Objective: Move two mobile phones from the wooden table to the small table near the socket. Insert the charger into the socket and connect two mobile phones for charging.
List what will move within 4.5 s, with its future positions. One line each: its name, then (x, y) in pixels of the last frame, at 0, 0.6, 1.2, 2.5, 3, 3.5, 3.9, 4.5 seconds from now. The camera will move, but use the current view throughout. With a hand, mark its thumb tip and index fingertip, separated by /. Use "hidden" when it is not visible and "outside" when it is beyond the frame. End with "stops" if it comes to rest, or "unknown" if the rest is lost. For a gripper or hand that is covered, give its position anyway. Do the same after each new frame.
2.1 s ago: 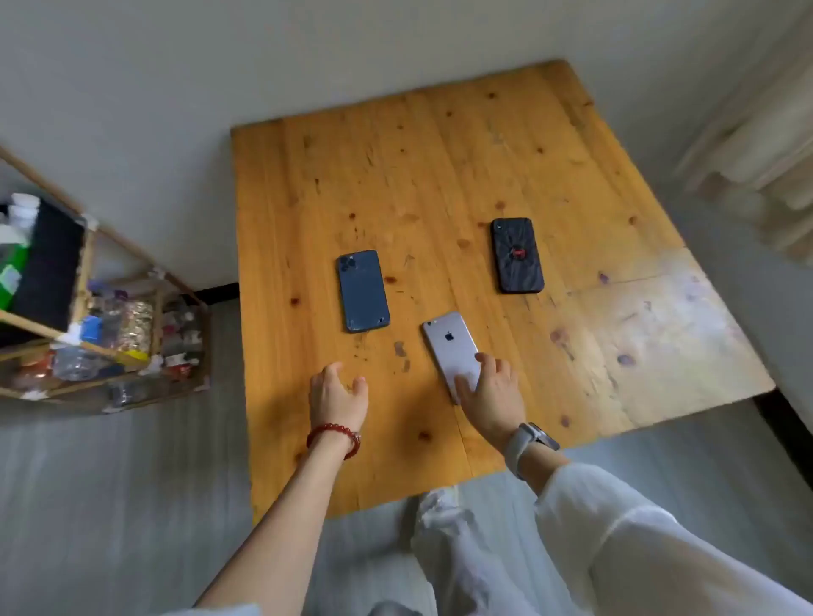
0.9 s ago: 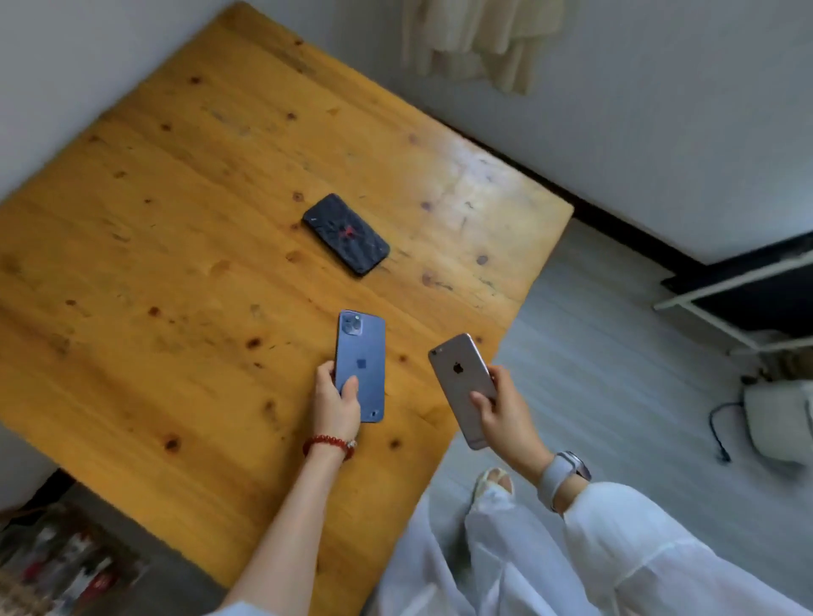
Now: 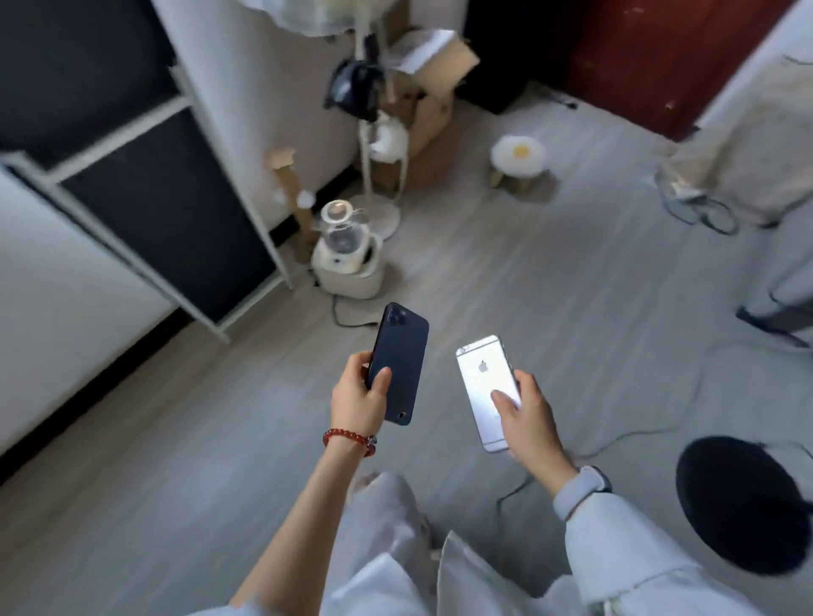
dark blue phone: (399, 363) (600, 120) (792, 45) outside outside stops
silver phone: (489, 392) (650, 184) outside outside outside stops
white charging cable: hidden hidden hidden (778, 90) (778, 90) (778, 90) (812, 93) (810, 84)
left hand: (382, 367)/(377, 355) (583, 132)/(577, 130) (775, 55)/(766, 56) outside outside outside outside outside
right hand: (498, 393)/(502, 375) (657, 185)/(663, 182) outside outside outside outside outside outside

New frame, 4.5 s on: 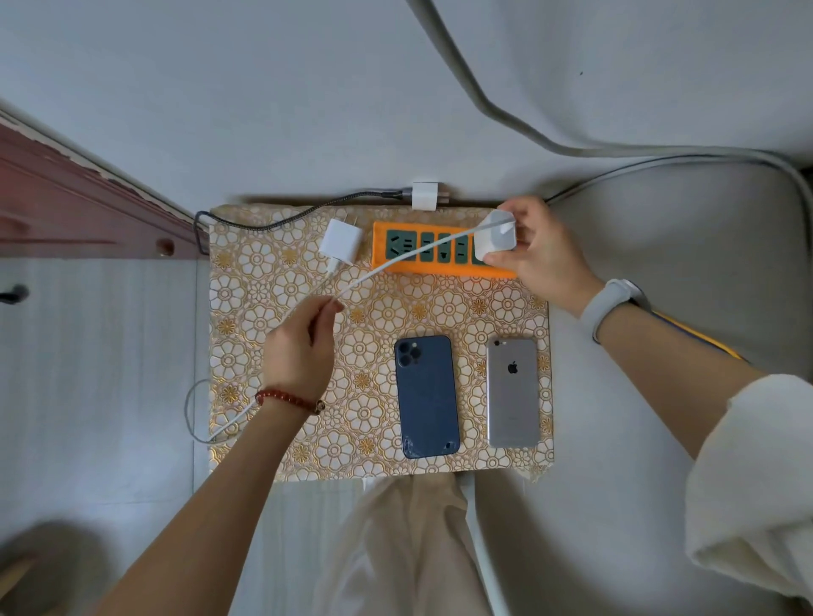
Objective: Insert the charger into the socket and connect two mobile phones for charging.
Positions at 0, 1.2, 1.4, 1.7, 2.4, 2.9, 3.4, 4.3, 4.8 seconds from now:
white charging cable: (333, 300) (294, 418) (240, 422) (226, 449) (267, 524) (304, 587) (460, 577) (448, 589) (499, 561)
left hand: (327, 305)/(339, 305) (262, 455)/(275, 447) (233, 459)/(245, 462) (185, 459)/(206, 455) (176, 555)/(195, 569) outside outside (220, 597)/(210, 560) (458, 589)/(479, 577)
right hand: (480, 262)/(495, 214) (417, 443)/(403, 418) (325, 515)/(314, 463) (200, 551)/(191, 533) (269, 474)/(235, 481) outside (557, 610)/outside (591, 510)/(589, 502) (523, 603)/(497, 611)

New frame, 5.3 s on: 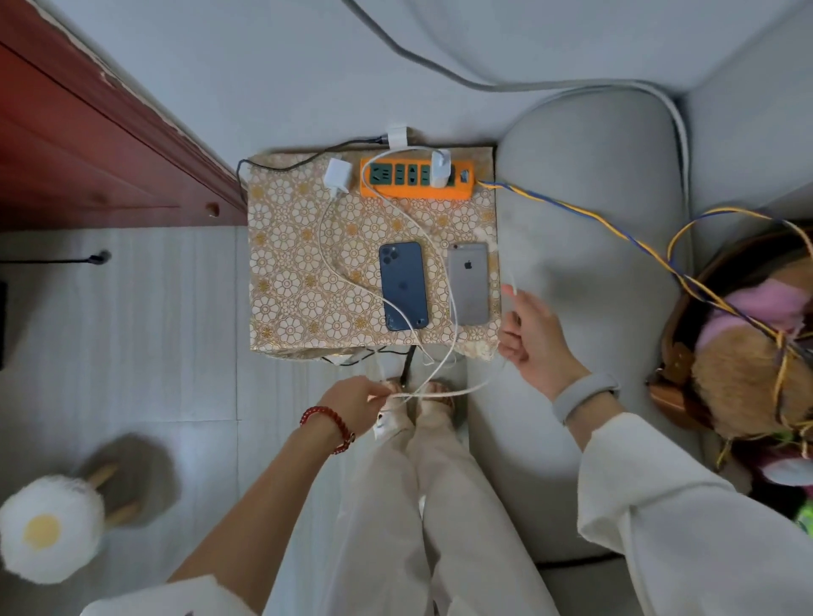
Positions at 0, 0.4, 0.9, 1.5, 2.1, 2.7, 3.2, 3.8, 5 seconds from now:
silver phone: (469, 283) (469, 283) (469, 277) (458, 282) (411, 273) (413, 271) (425, 274) (473, 288) (479, 282)
white charging cable: (438, 395) (479, 394) (493, 399) (485, 386) (435, 367) (434, 368) (433, 369) (474, 397) (474, 397)
left hand: (382, 393)/(391, 394) (473, 305)/(478, 289) (492, 306)/(444, 285) (455, 289)/(454, 286) (410, 278)/(412, 273) (412, 275)/(414, 271) (428, 284)/(423, 281) (466, 297)/(464, 288) (440, 297)/(423, 284)
right hand: (505, 294)/(498, 294) (530, 305)/(520, 293) (543, 304)/(542, 285) (507, 323)/(497, 332) (456, 319)/(454, 334) (454, 316)/(452, 330) (457, 328)/(458, 346) (543, 309)/(537, 295) (501, 310)/(491, 298)

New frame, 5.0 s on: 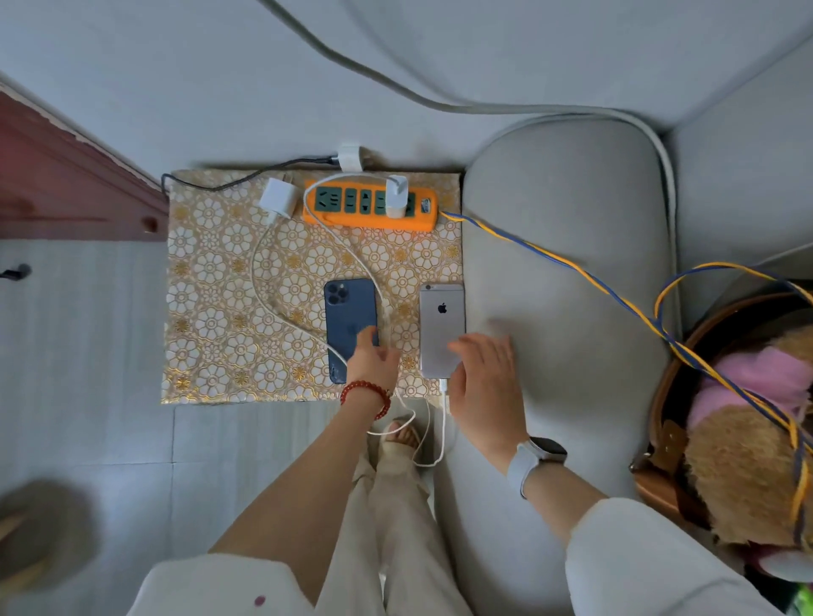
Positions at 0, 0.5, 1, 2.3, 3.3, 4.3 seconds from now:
plain white charger: (278, 197) (278, 197) (278, 197) (338, 187) (363, 186) (370, 191)
white charging cable: (426, 462) (463, 319) (430, 373) (406, 360) stops
white charging cable: (318, 339) (318, 339) (274, 319) (255, 238) (188, 224) (206, 223)
left hand: (395, 346)/(377, 328) (368, 422)/(379, 407) (295, 333)/(280, 314) (305, 182)/(322, 192) (266, 214)/(274, 219) (279, 178)/(284, 173)
right hand: (463, 370)/(452, 354) (474, 338)/(473, 324) (443, 371)/(451, 360) (435, 218)/(417, 151) (358, 202)/(368, 173) (366, 212)/(372, 177)

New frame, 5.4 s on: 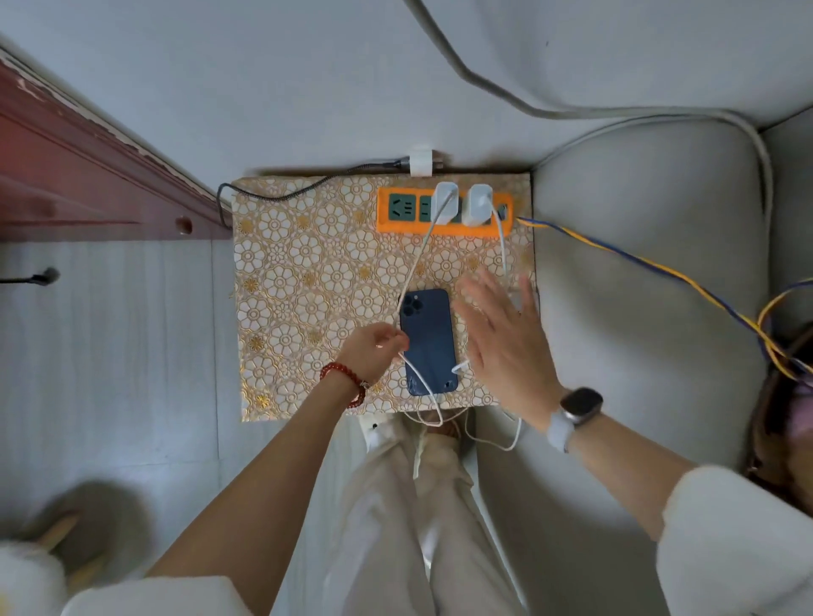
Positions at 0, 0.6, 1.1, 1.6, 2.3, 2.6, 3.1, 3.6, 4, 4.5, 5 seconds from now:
dark blue phone: (429, 340) (429, 340) (429, 340) (429, 340) (429, 340) (429, 340) (427, 342) (416, 372) (369, 382) (356, 379) (360, 377)
white charging cable: (401, 349) (457, 403) (389, 465) (427, 495) (477, 557) (413, 450) (435, 427) (443, 437) (428, 460) (429, 479) (431, 480)
left hand: (404, 338)/(409, 344) (413, 379)/(422, 354) (344, 440)/(375, 468) (317, 489)/(336, 501) (381, 503)/(385, 493) (335, 450)/(337, 436) (408, 371)/(408, 359) (403, 389)/(397, 382) (363, 404)/(359, 392) (355, 403)/(349, 397) (358, 400)/(349, 399)
right hand: (479, 339)/(463, 298) (476, 381)/(461, 385) (430, 490)/(414, 510) (541, 418)/(540, 408) (495, 381)/(481, 382) (403, 386)/(405, 380) (458, 374)/(448, 375) (459, 400)/(451, 396) (445, 430)/(429, 427) (438, 450)/(419, 456) (447, 457)/(435, 456)

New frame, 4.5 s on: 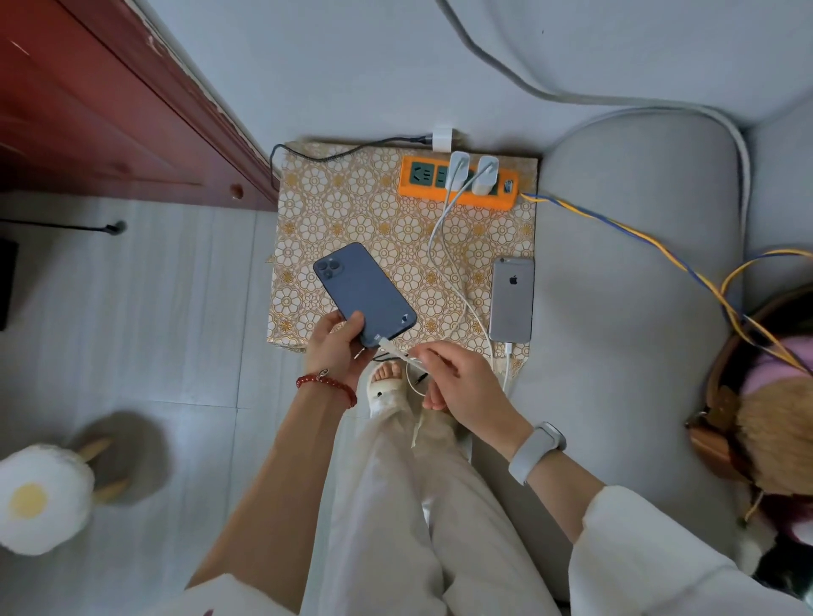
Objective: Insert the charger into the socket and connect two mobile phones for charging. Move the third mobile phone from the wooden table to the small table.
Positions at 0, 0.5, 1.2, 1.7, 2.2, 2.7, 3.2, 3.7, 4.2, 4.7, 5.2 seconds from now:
dark blue phone: (365, 295) (368, 287) (382, 288) (377, 286) (377, 298) (397, 308) (415, 293) (445, 295) (449, 296) (435, 320) hidden
white charging cable: (476, 320) (476, 320) (476, 320) (476, 320) (476, 320) (469, 306) (470, 291) (514, 294) (505, 308) (503, 359) hidden
white charging cable: (415, 389) (415, 389) (417, 391) (418, 392) (416, 390) (446, 388) (446, 388) (446, 388) (446, 388) (446, 388) hidden
left hand: (362, 314)/(357, 310) (364, 307)/(357, 304) (378, 309)/(369, 307) (374, 306)/(365, 305) (377, 322)/(369, 316) (384, 328)/(383, 318) (401, 318)/(399, 306) (421, 317)/(421, 310) (442, 323)/(422, 308) (233, 387)/(217, 356) outside
right hand: (423, 349)/(408, 355) (430, 357)/(421, 358) (422, 341)/(418, 373) (418, 344)/(415, 374) (412, 350)/(410, 378) (459, 302)/(472, 301) (471, 291)/(479, 293) (524, 295)/(524, 294) (512, 312)/(511, 306) (372, 356)/(363, 355) outside

